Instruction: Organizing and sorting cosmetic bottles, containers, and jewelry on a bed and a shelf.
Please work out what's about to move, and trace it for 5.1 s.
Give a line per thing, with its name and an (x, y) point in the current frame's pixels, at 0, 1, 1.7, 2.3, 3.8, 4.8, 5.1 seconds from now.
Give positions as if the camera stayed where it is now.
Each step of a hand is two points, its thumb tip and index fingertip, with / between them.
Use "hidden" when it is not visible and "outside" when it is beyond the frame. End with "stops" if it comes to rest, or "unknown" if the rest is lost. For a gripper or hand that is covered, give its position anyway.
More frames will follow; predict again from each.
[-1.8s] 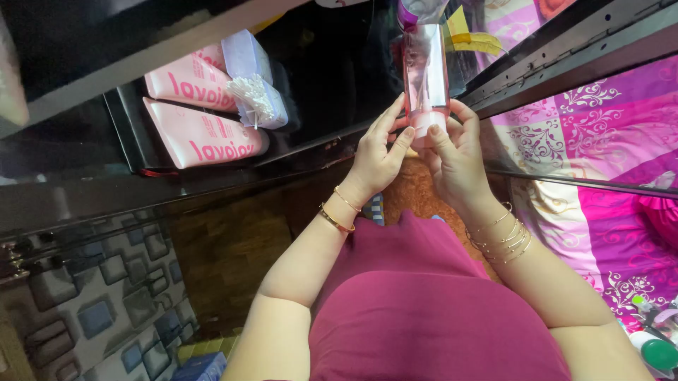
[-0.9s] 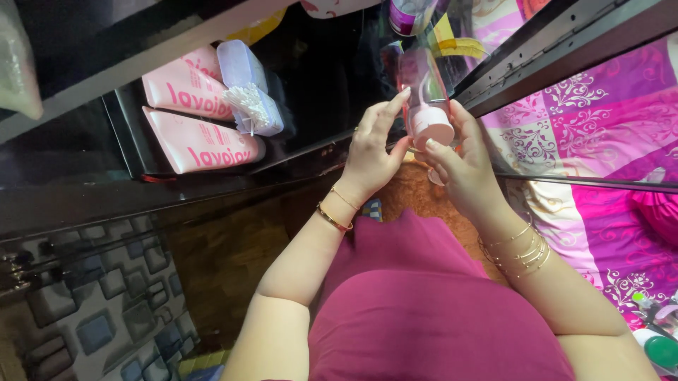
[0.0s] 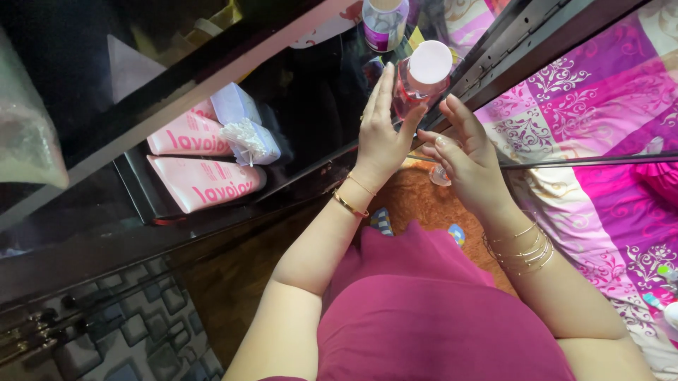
jar with green lid: (672, 315) (672, 315) (672, 315) (672, 315) (676, 320) outside outside
left hand: (425, 109)/(388, 69) outside outside outside outside outside outside
right hand: (440, 144)/(448, 99) outside outside outside outside outside outside

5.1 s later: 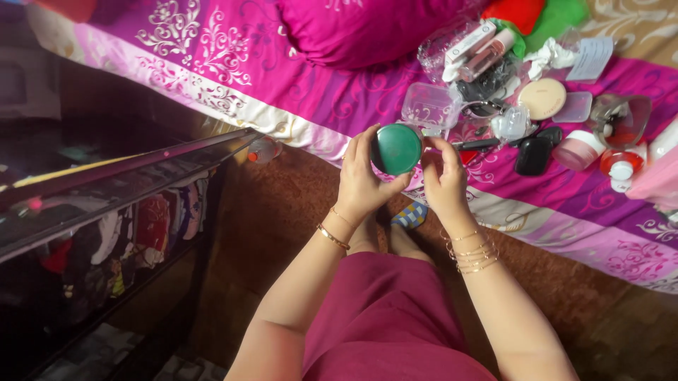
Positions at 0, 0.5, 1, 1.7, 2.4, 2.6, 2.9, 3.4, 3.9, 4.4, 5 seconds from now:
jar with green lid: (396, 150) (267, 282) outside outside outside outside outside outside outside outside outside
left hand: (411, 175)/(379, 125) (288, 325)/(219, 276) outside outside outside outside outside outside outside outside outside
right hand: (424, 159)/(427, 139) (314, 278)/(292, 251) outside outside outside outside outside outside outside outside outside

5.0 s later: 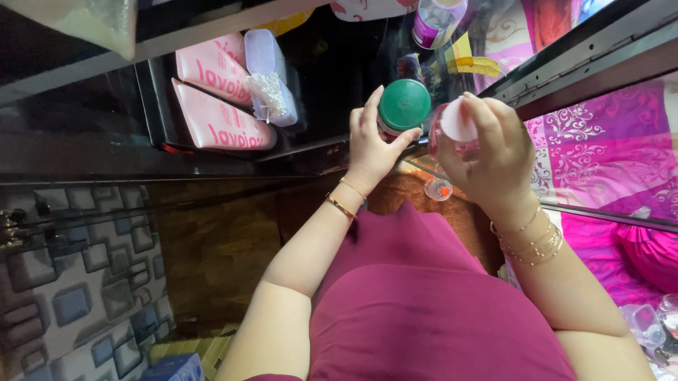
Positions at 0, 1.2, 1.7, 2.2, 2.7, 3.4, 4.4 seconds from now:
clear pink bottle with pale pink cap: (451, 127) (444, 108) (420, 101) (412, 83) (389, 98) (356, 96) (356, 96)
jar with green lid: (403, 108) (439, 61) stops
left hand: (417, 133)/(378, 87) (438, 132)/(422, 86) (422, 126)/(397, 85) (417, 113)/(391, 66) (393, 125)/(363, 81) (364, 150)/(347, 139) outside
right hand: (442, 128)/(464, 97) (428, 115)/(455, 82) (428, 122)/(446, 85) (434, 122)/(445, 87) (403, 138)/(424, 92) (370, 153)/(385, 109) outside

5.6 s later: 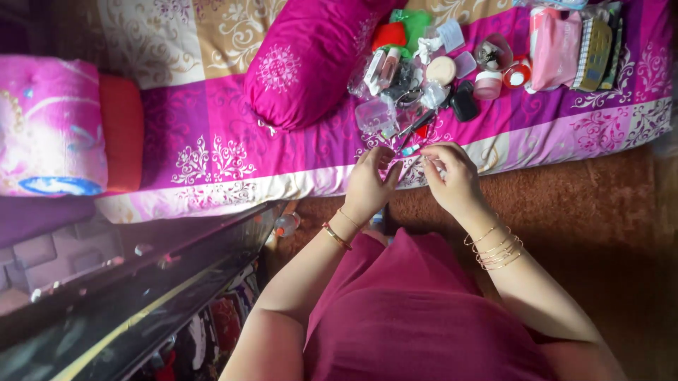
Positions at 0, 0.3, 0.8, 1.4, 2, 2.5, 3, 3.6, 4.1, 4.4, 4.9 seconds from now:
round cream-colored container: (441, 71) (441, 71) (441, 71) (441, 71) (444, 66) (460, 68) (466, 65) (456, 73) (427, 94) (370, 149) (246, 330)
left hand: (402, 165)/(393, 156) (440, 127)/(432, 119) (460, 85)/(450, 77) (443, 63)/(434, 60) (448, 60)/(433, 59) (464, 68)/(447, 51) (475, 59)/(461, 50) (463, 62)/(443, 63) (435, 85)/(406, 79) (373, 162)/(335, 147) outside
right hand: (424, 159)/(421, 152) (472, 126)/(475, 117) (482, 95)/(485, 86) (471, 84)/(476, 70) (474, 79)/(477, 64) (479, 80)/(481, 67) (489, 80)/(494, 67) (481, 66)/(483, 55) (445, 90)/(443, 65) (386, 145)/(374, 124) (244, 349)/(228, 325)

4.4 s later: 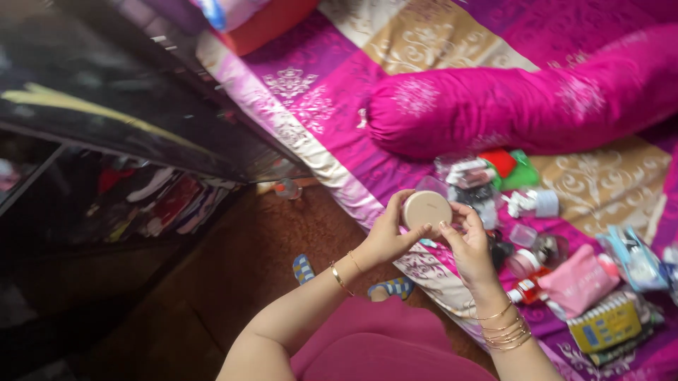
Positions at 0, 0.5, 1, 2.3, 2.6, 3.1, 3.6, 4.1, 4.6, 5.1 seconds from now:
round cream-colored container: (427, 213) (223, 220) (91, 235) outside outside outside outside outside stops
left hand: (431, 222)/(417, 186) (197, 262)/(163, 209) (48, 274)/(11, 242) outside outside outside outside outside outside outside
right hand: (444, 222)/(452, 203) (215, 230)/(223, 204) (66, 244)/(72, 220) outside outside outside outside outside outside outside

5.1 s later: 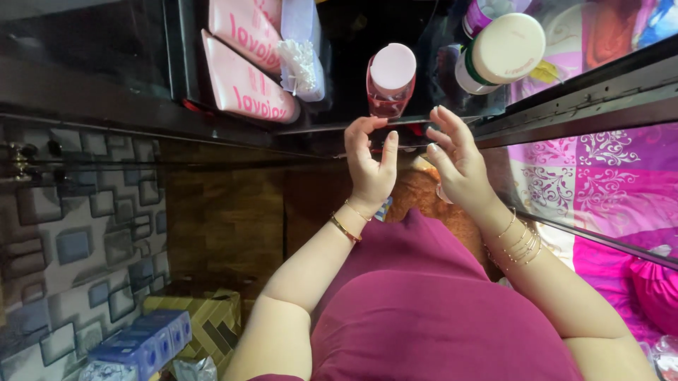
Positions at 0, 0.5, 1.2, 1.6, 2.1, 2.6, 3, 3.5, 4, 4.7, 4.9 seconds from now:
clear pink bottle with pale pink cap: (390, 80) (407, 83) (495, 94) (505, 94) (514, 78) stops
jar with green lid: (480, 70) (480, 70) (480, 70) (485, 55) (488, 49) (490, 47) (492, 49) (492, 49) hidden hidden hidden
round cream-colored container: (507, 48) (507, 48) (507, 48) (513, 37) (514, 26) (510, 29) (511, 23) (511, 23) (511, 23) hidden hidden
left hand: (396, 132)/(386, 121) (398, 117)/(379, 86) (486, 121)/(468, 81) (498, 120)/(480, 61) (505, 108)/(486, 50) (506, 106)/(483, 42) (507, 113)/(481, 51) (512, 156)/(510, 119) (631, 315)/(652, 303) outside outside
right hand: (431, 149)/(442, 109) (414, 150)/(430, 102) (472, 162)/(519, 116) (472, 159)/(531, 115) (478, 148)/(520, 103) (479, 144)/(523, 99) (482, 151)/(523, 109) (496, 170)/(514, 140) (652, 328)/(657, 317) outside outside

